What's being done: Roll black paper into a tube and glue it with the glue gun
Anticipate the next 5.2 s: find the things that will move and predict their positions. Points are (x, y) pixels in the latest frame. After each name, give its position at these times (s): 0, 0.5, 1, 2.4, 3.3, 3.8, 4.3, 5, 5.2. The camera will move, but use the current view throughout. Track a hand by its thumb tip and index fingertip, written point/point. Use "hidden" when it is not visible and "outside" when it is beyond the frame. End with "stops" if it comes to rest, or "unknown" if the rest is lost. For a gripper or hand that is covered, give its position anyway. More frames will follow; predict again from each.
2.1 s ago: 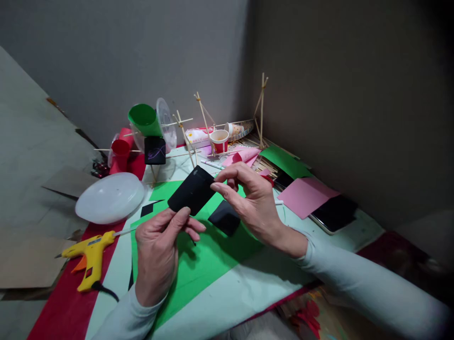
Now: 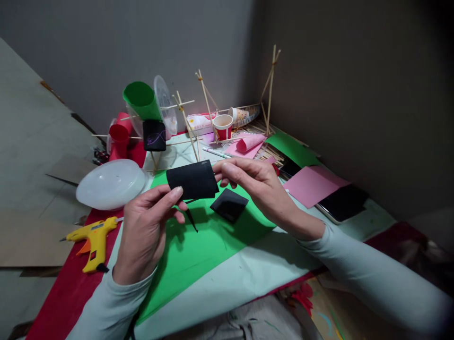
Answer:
black paper tube: (192, 180) (188, 181) (190, 181) (210, 216) (209, 238) (201, 191) (209, 176) (208, 183) (207, 184)
left hand: (191, 190)/(181, 191) (187, 186)/(177, 188) (188, 189)/(176, 186) (198, 205)/(193, 215) (208, 220)/(198, 217) (178, 181)/(173, 191) (200, 190)/(194, 197) (204, 193)/(199, 201) (203, 193)/(197, 198)
right hand: (220, 166)/(214, 177) (210, 186)/(202, 183) (208, 193)/(199, 187) (217, 177)/(212, 177) (205, 227)/(209, 228) (219, 184)/(222, 194) (229, 166)/(230, 170) (225, 170)/(227, 172) (224, 170)/(225, 173)

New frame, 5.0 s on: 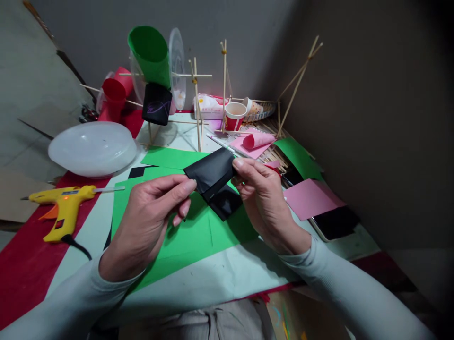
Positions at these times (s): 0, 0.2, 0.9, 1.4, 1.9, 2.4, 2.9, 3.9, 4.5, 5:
black paper tube: (211, 173) (209, 173) (195, 171) (196, 169) (193, 168) (189, 170) (196, 174) (199, 168) (196, 167) (194, 169)
left hand: (206, 184)/(197, 190) (204, 182)/(194, 187) (187, 176)/(176, 174) (178, 174)/(171, 156) (171, 184)/(154, 174) (173, 188)/(167, 180) (191, 181)/(184, 181) (182, 182)/(176, 174) (175, 184)/(181, 173) (167, 185)/(187, 163)
right hand: (233, 162)/(233, 165) (233, 162)/(232, 166) (215, 169)/(220, 177) (212, 176)/(217, 179) (213, 176)/(216, 177) (205, 179)/(209, 183) (214, 173)/(215, 178) (214, 178)/(217, 176) (211, 181)/(211, 177) (208, 183)/(213, 180)

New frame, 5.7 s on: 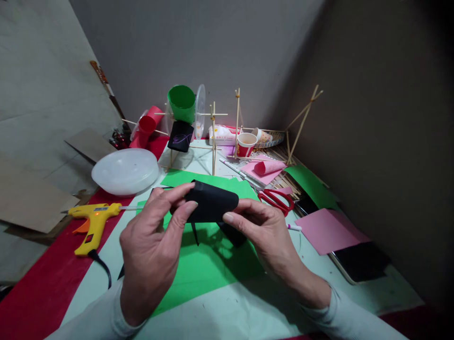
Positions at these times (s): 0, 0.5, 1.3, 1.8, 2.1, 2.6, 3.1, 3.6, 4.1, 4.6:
black paper tube: (212, 201) (212, 203) (212, 203) (218, 205) (215, 209) (214, 205) (216, 207) (215, 206) (168, 183) (4, 185)
left hand: (191, 200)/(195, 190) (190, 200)/(190, 202) (199, 197)/(190, 199) (212, 200)/(197, 197) (220, 208)/(212, 197) (217, 211)/(210, 198) (220, 222)/(212, 209) (224, 213)/(218, 207) (168, 187)/(166, 183) (3, 196)/outside
right hand: (221, 215)/(225, 213) (220, 214)/(225, 215) (223, 219)/(231, 211) (232, 217)/(241, 214) (229, 220)/(236, 215) (226, 217)/(232, 213) (225, 217)/(231, 213) (227, 215)/(227, 217) (260, 179)/(256, 172) (225, 220)/(221, 222)

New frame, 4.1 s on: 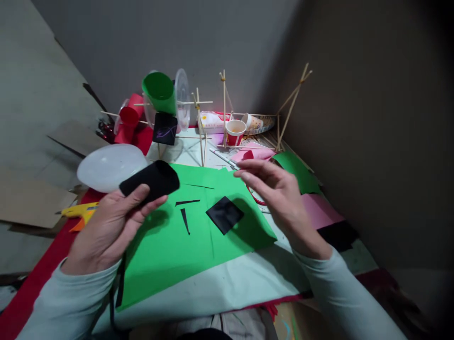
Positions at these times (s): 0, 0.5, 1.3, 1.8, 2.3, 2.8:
black paper tube: (150, 182) outside outside outside (141, 188) (176, 197)
yellow glue gun: (82, 212) (82, 212) (87, 218) (119, 180) (238, 147) (218, 174)
left hand: (150, 185)/(147, 183) outside outside outside (147, 184)/(150, 179) (183, 195)/(186, 190)
right hand: (238, 173)/(236, 166) (208, 212)/(206, 214) (49, 242)/(69, 248) (99, 208)/(126, 197) (209, 167)/(218, 163) (191, 192)/(195, 193)

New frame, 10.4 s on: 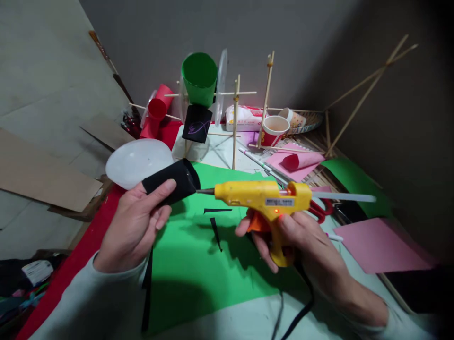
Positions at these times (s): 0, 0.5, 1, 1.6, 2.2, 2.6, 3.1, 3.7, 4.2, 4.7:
black paper tube: (172, 181) (152, 174) (189, 174) (245, 199) (243, 201) (244, 202) (247, 208) (240, 213) (261, 217) (286, 223)
yellow glue gun: (267, 206) (239, 221) (232, 227) (274, 266) stops
left hand: (185, 184)/(167, 191) (171, 174)/(154, 174) (207, 176)/(192, 174) (264, 206)/(243, 198) (255, 205)/(241, 207) (260, 208)/(243, 212) (265, 216)/(247, 205) (249, 224)/(240, 209) (253, 225)/(255, 236) (280, 234)/(284, 244)
right hand: (276, 210)/(242, 230) (233, 219)/(230, 231) (239, 230)/(231, 238) (271, 211)/(284, 184) (262, 220)/(270, 183) (264, 222)/(268, 187) (275, 210)/(274, 184) (290, 204)/(276, 183) (291, 265)/(274, 207) (300, 256)/(293, 243)

